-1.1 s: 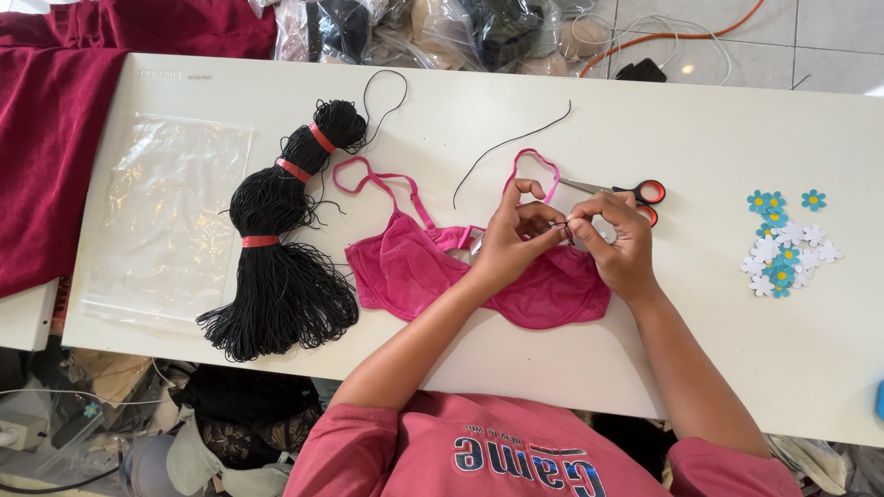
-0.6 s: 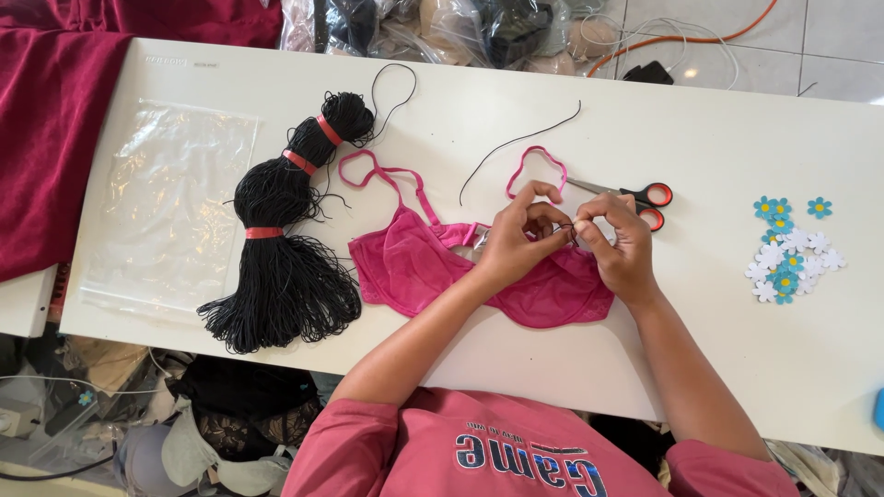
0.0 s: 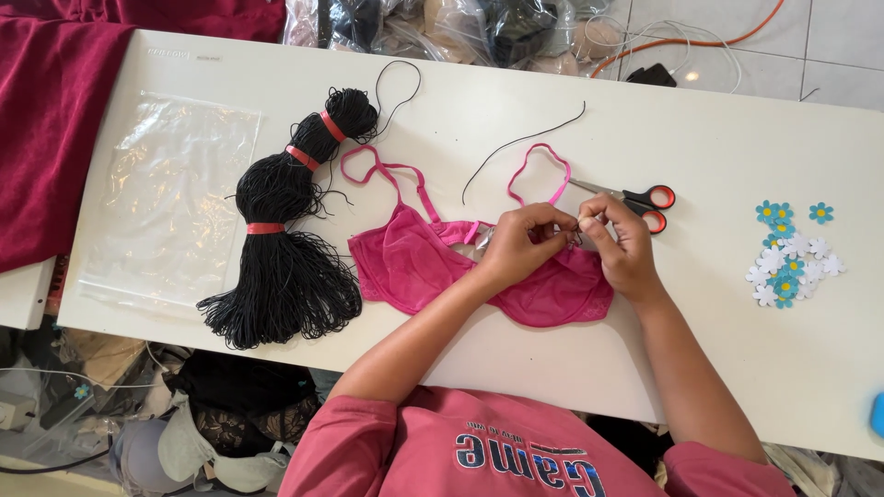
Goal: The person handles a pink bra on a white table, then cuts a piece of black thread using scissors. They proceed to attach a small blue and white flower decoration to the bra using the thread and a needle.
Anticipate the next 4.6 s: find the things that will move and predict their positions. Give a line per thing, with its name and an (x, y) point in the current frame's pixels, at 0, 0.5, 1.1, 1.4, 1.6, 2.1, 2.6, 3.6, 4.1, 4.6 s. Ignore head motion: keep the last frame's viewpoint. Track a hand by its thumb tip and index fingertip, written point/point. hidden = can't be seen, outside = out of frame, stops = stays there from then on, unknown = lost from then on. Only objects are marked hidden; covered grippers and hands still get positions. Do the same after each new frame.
pink bra: (475, 275) (476, 276) (475, 275) (473, 276) (473, 276) (475, 276) (481, 278) (483, 281) (479, 283) (470, 312)
short black thread: (576, 232) (580, 227) (577, 224) (578, 222) (576, 222) (570, 226) (564, 224) (554, 232) stops
blue and white flower decoration: hidden hidden hidden hidden hidden (606, 238) (595, 238) (568, 238) stops
left hand: (569, 238)/(576, 228) (564, 240)/(575, 231) (566, 239)/(577, 225) (576, 227)/(579, 223) (574, 224)/(576, 221) (571, 219)/(574, 220) (560, 212)/(566, 211) (558, 213)/(563, 184) (402, 265)/(359, 237) (348, 293)/(349, 282)
right hand: (583, 217)/(581, 227) (592, 214)/(586, 225) (591, 213)/(586, 219) (591, 212)/(584, 216) (579, 222)/(583, 217) (565, 229)/(574, 227) (564, 224)/(563, 233) (636, 212)/(631, 196) (586, 298)/(615, 283) (586, 322)/(597, 293)

